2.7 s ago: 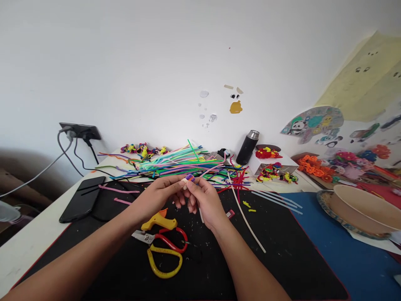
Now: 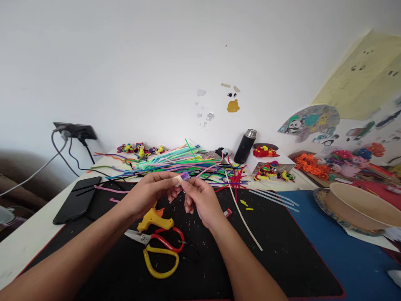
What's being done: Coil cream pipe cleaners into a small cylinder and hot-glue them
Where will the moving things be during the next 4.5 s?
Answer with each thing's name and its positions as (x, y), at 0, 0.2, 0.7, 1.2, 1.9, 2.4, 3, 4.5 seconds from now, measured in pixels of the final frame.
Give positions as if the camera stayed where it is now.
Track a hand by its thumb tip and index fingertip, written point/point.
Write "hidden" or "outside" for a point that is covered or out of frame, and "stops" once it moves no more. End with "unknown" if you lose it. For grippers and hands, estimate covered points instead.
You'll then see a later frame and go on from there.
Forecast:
left hand: (183, 182)/(183, 184) (182, 181)/(182, 184) (183, 181)/(189, 185) (188, 186)/(189, 178) (183, 181)/(182, 175) (183, 181)/(183, 177) (181, 179)/(182, 177) (186, 190)/(191, 182)

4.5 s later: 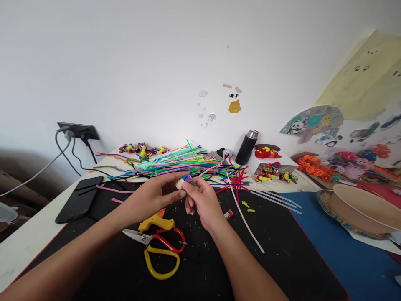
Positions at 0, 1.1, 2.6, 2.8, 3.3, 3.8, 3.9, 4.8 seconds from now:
left hand: (188, 191)/(192, 182) (184, 182)/(182, 187) (184, 181)/(182, 191) (184, 181)/(180, 191) (184, 180)/(181, 194) (183, 180)/(181, 192) (183, 180)/(181, 191) (187, 187)/(188, 177)

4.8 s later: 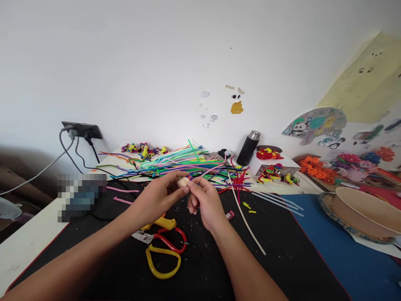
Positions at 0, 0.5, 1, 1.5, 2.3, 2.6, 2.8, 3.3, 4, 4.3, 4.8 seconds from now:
left hand: (189, 188)/(190, 178) (186, 178)/(186, 174) (189, 175)/(185, 183) (191, 176)/(188, 182) (186, 176)/(182, 188) (187, 176)/(180, 190) (187, 176)/(177, 193) (190, 179)/(181, 198) (189, 185)/(187, 183) (188, 183)/(185, 181) (186, 180)/(181, 178)

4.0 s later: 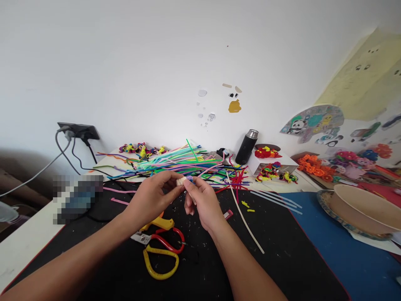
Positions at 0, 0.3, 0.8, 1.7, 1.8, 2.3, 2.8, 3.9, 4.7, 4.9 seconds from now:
left hand: (186, 185)/(185, 183) (185, 183)/(182, 181) (183, 180)/(178, 178) (186, 179)/(181, 182) (187, 180)/(181, 185) (186, 180)/(178, 191) (186, 179)/(176, 197) (184, 181)/(182, 180) (180, 180)/(177, 177) (182, 179)/(177, 178)

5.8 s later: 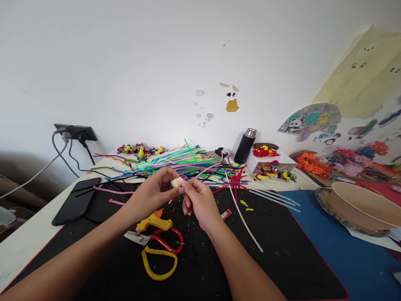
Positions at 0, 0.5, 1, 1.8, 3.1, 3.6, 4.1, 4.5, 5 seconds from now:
cream pipe cleaner coil with purple and blue end: (179, 181) (178, 180) (174, 177) (181, 182) (179, 185) (180, 185) (178, 184) (173, 186) (173, 190)
left hand: (186, 187)/(179, 182) (184, 182)/(180, 181) (179, 173)/(175, 178) (183, 178)/(177, 187) (187, 186)/(181, 187) (188, 186)/(185, 187) (188, 187)/(182, 191) (180, 189)/(173, 194) (180, 193)/(171, 198)
right hand: (182, 179)/(186, 192) (181, 180)/(185, 194) (183, 178)/(184, 188) (180, 183)/(180, 182) (183, 180)/(185, 185) (183, 181)/(186, 187) (184, 179)/(185, 185) (181, 184)/(180, 188) (182, 189)/(179, 191)

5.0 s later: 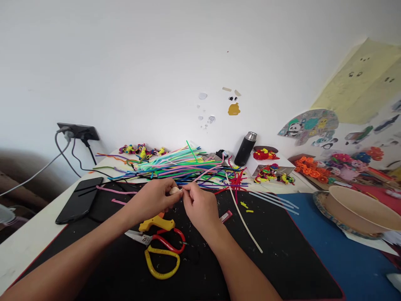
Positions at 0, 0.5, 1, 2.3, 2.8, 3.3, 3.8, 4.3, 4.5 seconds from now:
cream pipe cleaner coil with purple and blue end: (176, 191) (168, 178) (153, 161) (156, 164) (166, 171) stops
yellow hot glue gun: (156, 222) (156, 222) (154, 219) (196, 176) (195, 186) stops
left hand: (183, 194)/(174, 199) (179, 181)/(167, 186) (160, 162)/(158, 170) (165, 164)/(159, 171) (176, 170)/(167, 178) (177, 172)/(166, 178) (179, 172)/(168, 178) stops
right hand: (185, 190)/(182, 192) (184, 187)/(181, 189) (153, 233)/(162, 211) (195, 169)/(187, 177) (191, 181)/(185, 193) (186, 184)/(185, 198) (185, 185)/(186, 201) stops

